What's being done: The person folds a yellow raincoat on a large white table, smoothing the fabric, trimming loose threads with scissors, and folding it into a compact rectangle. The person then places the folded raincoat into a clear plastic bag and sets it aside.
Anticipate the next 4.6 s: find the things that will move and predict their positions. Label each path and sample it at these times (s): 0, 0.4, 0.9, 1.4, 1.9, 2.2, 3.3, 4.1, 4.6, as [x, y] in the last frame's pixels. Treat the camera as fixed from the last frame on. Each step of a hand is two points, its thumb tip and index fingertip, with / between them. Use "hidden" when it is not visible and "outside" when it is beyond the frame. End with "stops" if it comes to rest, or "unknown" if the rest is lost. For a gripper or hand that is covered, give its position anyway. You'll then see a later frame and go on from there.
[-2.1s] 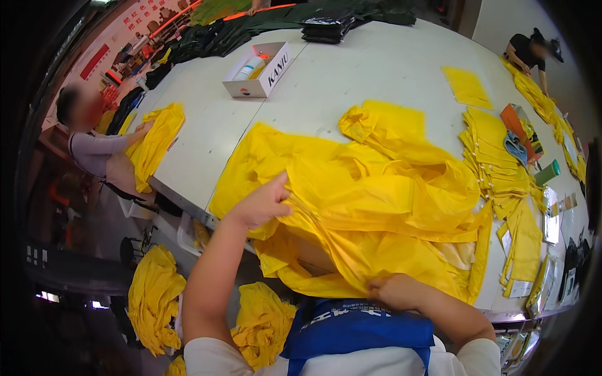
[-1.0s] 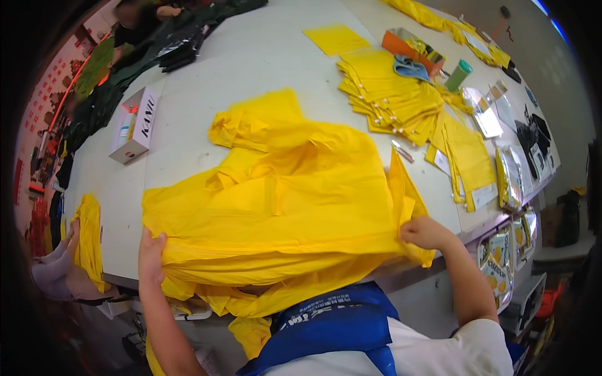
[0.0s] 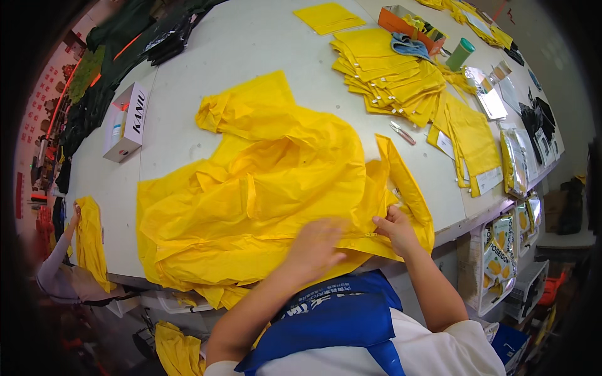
yellow raincoat: [277, 193] [285, 192] [286, 194] [288, 196] [285, 199] [284, 199] [277, 194] [268, 200] [270, 205]
left hand: [341, 250]/[346, 227] [372, 244]/[362, 234] [358, 236]/[352, 226] [339, 255]/[336, 243] [317, 258]/[319, 253] [321, 260]/[323, 256] [338, 240]/[337, 237] [339, 240]/[334, 236] [259, 269]/[256, 266]
right hand: [375, 215]/[373, 210] [378, 229]/[375, 216] [386, 228]/[396, 213] [360, 245]/[363, 236] [356, 244]/[355, 237] [365, 239]/[371, 240] [390, 217]/[384, 215] [392, 220]/[395, 216] [349, 229]/[345, 216]

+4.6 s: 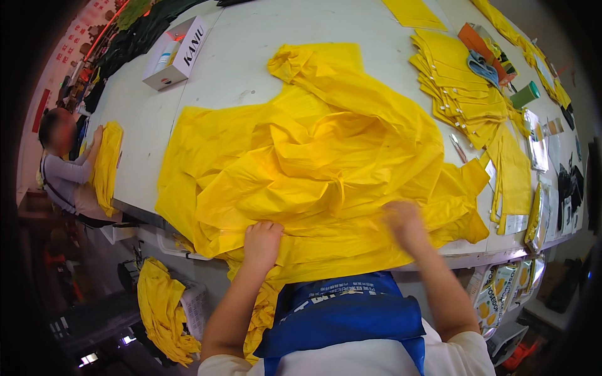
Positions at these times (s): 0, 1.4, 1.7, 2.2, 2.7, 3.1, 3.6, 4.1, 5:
yellow raincoat: [315, 174] [291, 161] [276, 171] [251, 193] [238, 195] [229, 195] [200, 195] [234, 176] [295, 159]
left hand: [281, 236]/[280, 232] [268, 229]/[265, 219] [232, 241]/[231, 235] [227, 239]/[233, 241] [209, 201]/[215, 197] [208, 213]/[216, 205] [204, 243]/[201, 238] [199, 232]/[195, 225] [229, 101]/[230, 101]
right hand: [385, 223]/[387, 209] [346, 224]/[353, 220] [334, 234]/[337, 225] [261, 257]/[252, 252] [220, 262]/[211, 252] [229, 266]/[222, 261] [211, 246]/[205, 240] [274, 222]/[271, 204] [373, 212]/[373, 209]

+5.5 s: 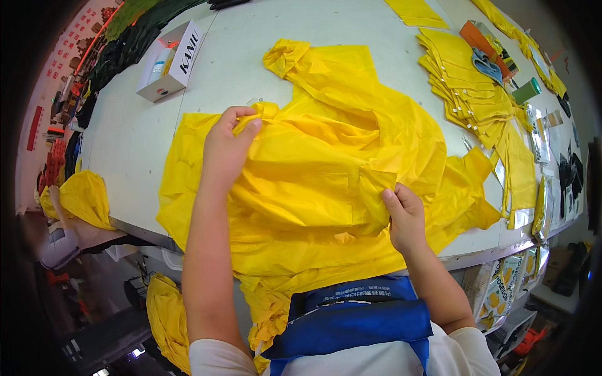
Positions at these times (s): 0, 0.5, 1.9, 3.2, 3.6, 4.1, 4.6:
yellow raincoat: [320, 169] [316, 175] [303, 184] [336, 176] [349, 171] [318, 183] [313, 181]
small thread snips: [468, 145] [468, 145] [468, 145] [468, 145] [468, 145] [452, 156] [363, 238]
left hand: [256, 123]/[247, 114] [314, 203]/[317, 209] [287, 226]/[284, 222] [324, 237]/[318, 240] [316, 245]/[310, 241] [334, 253]/[325, 248] [339, 262]/[334, 260]
right hand: [382, 193]/[388, 209] [382, 198]/[383, 178] [349, 182]/[353, 170] [493, 174]/[494, 167] [481, 152]/[482, 144] [462, 166]/[447, 170] [365, 248]/[359, 234]

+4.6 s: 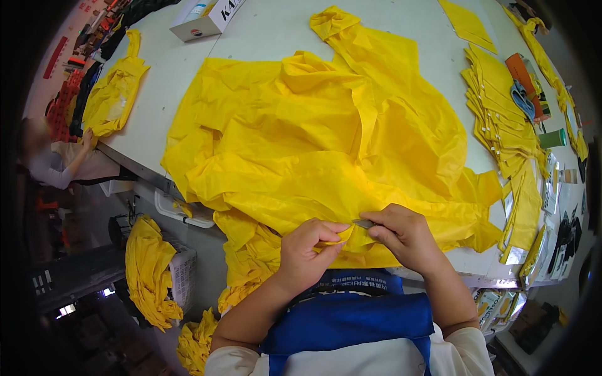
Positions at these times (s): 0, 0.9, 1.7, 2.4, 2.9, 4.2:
yellow raincoat: [334, 150] [333, 159] [328, 154] [333, 139] [338, 120] [340, 128]
small thread snips: [367, 225] [392, 222] [373, 259] [386, 204] [387, 120] [377, 203]
left hand: [339, 242]/[335, 239] [339, 219]/[327, 214] [302, 248]/[295, 219] [336, 122]/[317, 123] [323, 114]/[317, 110] [339, 162]/[346, 159]
right hand: [371, 234]/[367, 217] [383, 238]/[391, 217] [360, 265]/[364, 248] [379, 196]/[378, 181] [377, 129]/[377, 109] [377, 215]/[385, 189]

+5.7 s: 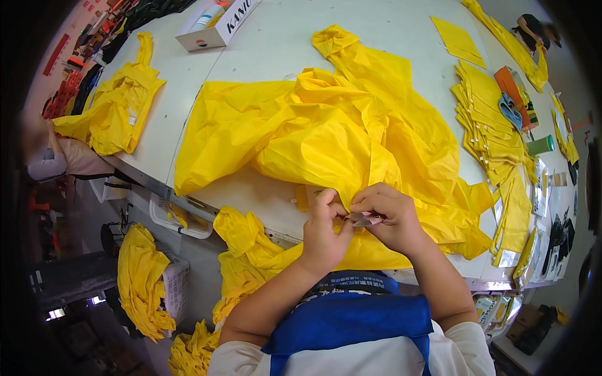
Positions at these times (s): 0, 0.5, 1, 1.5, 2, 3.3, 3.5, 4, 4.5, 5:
small thread snips: [365, 219] [375, 213] [376, 195] [388, 183] [359, 201] [362, 224] [357, 225] [477, 171] [443, 184] [390, 201]
left hand: [352, 220]/[335, 191] [351, 223]/[333, 191] [347, 225]/[334, 195] [349, 226]/[349, 204] [346, 229]/[349, 207] [341, 230]/[336, 227] [341, 231]/[336, 229] [332, 238]/[325, 230] [364, 232]/[357, 214] [346, 230]/[341, 225]
right hand: [360, 217]/[358, 209] [369, 211]/[363, 204] [366, 209]/[365, 204] [382, 196]/[378, 175] [366, 209]/[358, 189] [375, 233]/[371, 215] [370, 235]/[366, 219] [471, 174]/[472, 166] [436, 191]/[429, 198] [371, 213]/[381, 219]

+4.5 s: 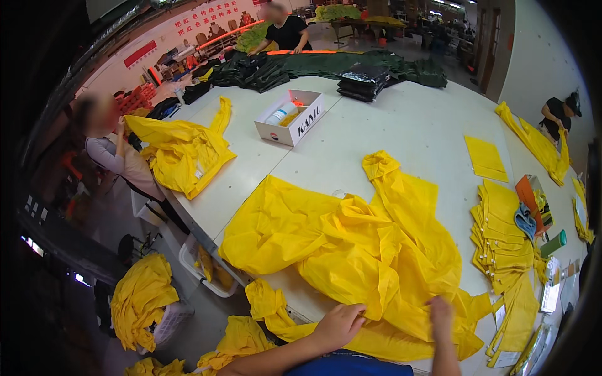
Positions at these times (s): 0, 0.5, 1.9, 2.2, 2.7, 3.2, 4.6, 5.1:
yellow raincoat: [362, 249] [359, 251] [363, 261] [362, 262] [362, 262] [362, 263] stops
small thread snips: [443, 293] [392, 303] [391, 321] [391, 321] [390, 322] [391, 323] [391, 320] [364, 321]
left hand: [366, 322]/[363, 307] [352, 318]/[349, 314] [361, 324]/[359, 320] [354, 319]/[352, 320] [360, 323]/[358, 322] [360, 326]/[358, 321] [344, 329]/[343, 327] [351, 334]/[344, 321]
right hand: [436, 300]/[429, 305] [375, 310]/[383, 316] [375, 324]/[379, 328] [374, 326]/[381, 329] [374, 328]/[379, 331] [373, 328]/[378, 334] [374, 327]/[378, 328] [369, 328]/[376, 317]

